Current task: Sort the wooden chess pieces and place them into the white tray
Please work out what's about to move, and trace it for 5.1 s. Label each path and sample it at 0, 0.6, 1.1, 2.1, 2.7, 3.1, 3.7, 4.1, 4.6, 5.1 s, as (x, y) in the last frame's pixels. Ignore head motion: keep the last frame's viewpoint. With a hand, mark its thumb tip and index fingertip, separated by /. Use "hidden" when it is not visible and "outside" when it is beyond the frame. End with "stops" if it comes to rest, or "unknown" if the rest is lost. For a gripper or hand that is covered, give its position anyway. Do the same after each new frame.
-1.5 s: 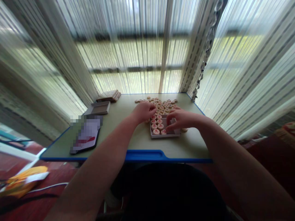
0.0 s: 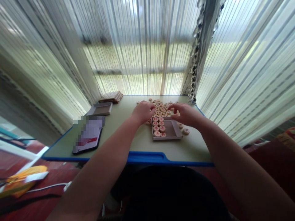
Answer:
round wooden chess piece with red character: hidden hidden hidden (171, 113) (170, 114) (167, 116) (169, 125) (170, 125) (169, 124) (165, 132)
left hand: (155, 109)/(155, 109) (144, 102)/(146, 102) (151, 107)/(152, 107) (152, 107)/(151, 109) (150, 114)/(148, 116) (152, 117)/(151, 119) (152, 116)/(151, 120) (152, 116)/(151, 119) (153, 116)/(151, 119) (152, 113)/(150, 117)
right hand: (172, 115)/(167, 111) (162, 115)/(161, 113) (168, 112)/(164, 110) (169, 113)/(170, 113) (169, 113)/(170, 114) (167, 115)/(168, 115) (168, 123)/(166, 122) (170, 127)/(169, 126) (171, 125)/(169, 124) (170, 136)/(168, 135)

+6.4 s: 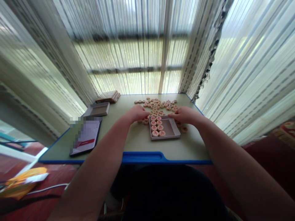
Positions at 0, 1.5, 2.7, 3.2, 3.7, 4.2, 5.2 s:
right hand: (167, 115)/(176, 121) (171, 105)/(171, 104) (146, 101)/(143, 100) (147, 101)/(143, 102) (152, 99)/(149, 98) (150, 105)/(146, 104) (155, 102)/(150, 101)

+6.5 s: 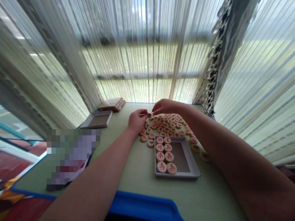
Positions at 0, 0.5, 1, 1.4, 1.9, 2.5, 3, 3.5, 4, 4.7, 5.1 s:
round wooden chess piece: (150, 114) (147, 114) (146, 114) (147, 112) (149, 111) (154, 117) (148, 115) (151, 116) (150, 118) (167, 119) (171, 121)
round wooden chess piece: hidden hidden (158, 114) (151, 113) (153, 113) (178, 119) (170, 132) (173, 131) (176, 131) hidden hidden
left hand: (150, 115)/(148, 111) (149, 115)/(147, 112) (147, 112)/(145, 112) (149, 111)/(145, 107) (150, 109)/(149, 110) (156, 117)/(155, 114) (149, 114)/(149, 113) (153, 117)/(153, 115) (151, 118)/(151, 116) (170, 121)/(167, 115) (167, 118)/(167, 116)
right hand: (155, 115)/(152, 113) (157, 116)/(156, 115) (156, 116)/(158, 115) (147, 116)/(150, 113) (151, 116)/(157, 112) (177, 120)/(176, 118) (169, 132)/(169, 132) (173, 131)/(170, 131) (177, 130)/(174, 130) (172, 129)/(169, 118) (176, 124)/(174, 118)

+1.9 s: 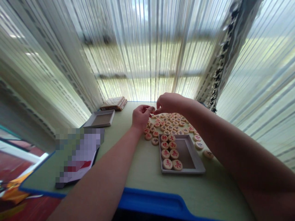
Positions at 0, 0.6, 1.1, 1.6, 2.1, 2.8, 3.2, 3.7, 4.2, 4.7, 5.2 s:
round wooden chess piece: (153, 110) (157, 116) (151, 114) (154, 115) (153, 116) (172, 117) (176, 119) (189, 125) hidden hidden hidden
round wooden chess piece: (157, 111) (181, 117) (174, 130) (177, 129) (180, 129) hidden hidden hidden hidden hidden hidden
left hand: (153, 107)/(152, 108) (159, 115)/(159, 112) (153, 112)/(152, 111) (156, 115)/(157, 114) (154, 117)/(155, 114) (176, 120)/(171, 113) (173, 116)/(171, 114) (159, 119)/(159, 116) (153, 119)/(155, 115) (144, 120)/(147, 116) (150, 115)/(151, 110)
right hand: (155, 115)/(160, 111) (181, 118)/(179, 116) (173, 130)/(172, 130) (177, 129)/(173, 129) (180, 128)/(178, 128) (177, 127)/(174, 116) (181, 122)/(179, 117) (186, 129)/(187, 124) (182, 128)/(178, 126) (187, 129)/(186, 124) (184, 126)/(185, 123)

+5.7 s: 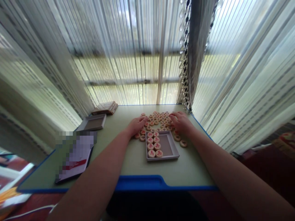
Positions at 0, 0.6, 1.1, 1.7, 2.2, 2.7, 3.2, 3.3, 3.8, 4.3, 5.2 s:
round wooden chess piece with red character: hidden hidden hidden (143, 118) (156, 116) (159, 122) (168, 135) (168, 138) (168, 136) stops
left hand: (147, 118)/(149, 119) (149, 118)/(149, 119) (146, 122)/(149, 119) (146, 121)/(145, 120) (157, 117)/(154, 114) (162, 124)/(159, 120) (160, 119)/(157, 124) (160, 121)/(157, 126) (159, 123)/(156, 125) (159, 123)/(156, 126) (145, 111)/(149, 118)
right hand: (171, 116)/(170, 116) (168, 120)/(166, 119) (164, 120)/(163, 120) (164, 120)/(161, 116) (161, 121)/(159, 118) (160, 124)/(157, 119) (168, 139)/(166, 134) (169, 141)/(167, 136) (168, 138)/(166, 137) (168, 136)/(166, 134) (174, 116)/(173, 113)

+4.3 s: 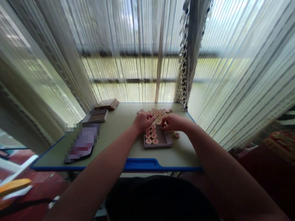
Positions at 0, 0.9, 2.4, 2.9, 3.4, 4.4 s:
round wooden chess piece with red character: hidden hidden (164, 113) (162, 132) stops
left hand: (156, 117)/(154, 120) (144, 105)/(148, 113) (153, 114)/(151, 118) (153, 113)/(149, 120) (154, 115)/(150, 122) (156, 118)/(150, 124)
right hand: (164, 129)/(163, 127) (171, 112)/(170, 110) (162, 112)/(162, 112) (161, 135)/(161, 133) (163, 135)/(161, 132) (164, 133)/(163, 132)

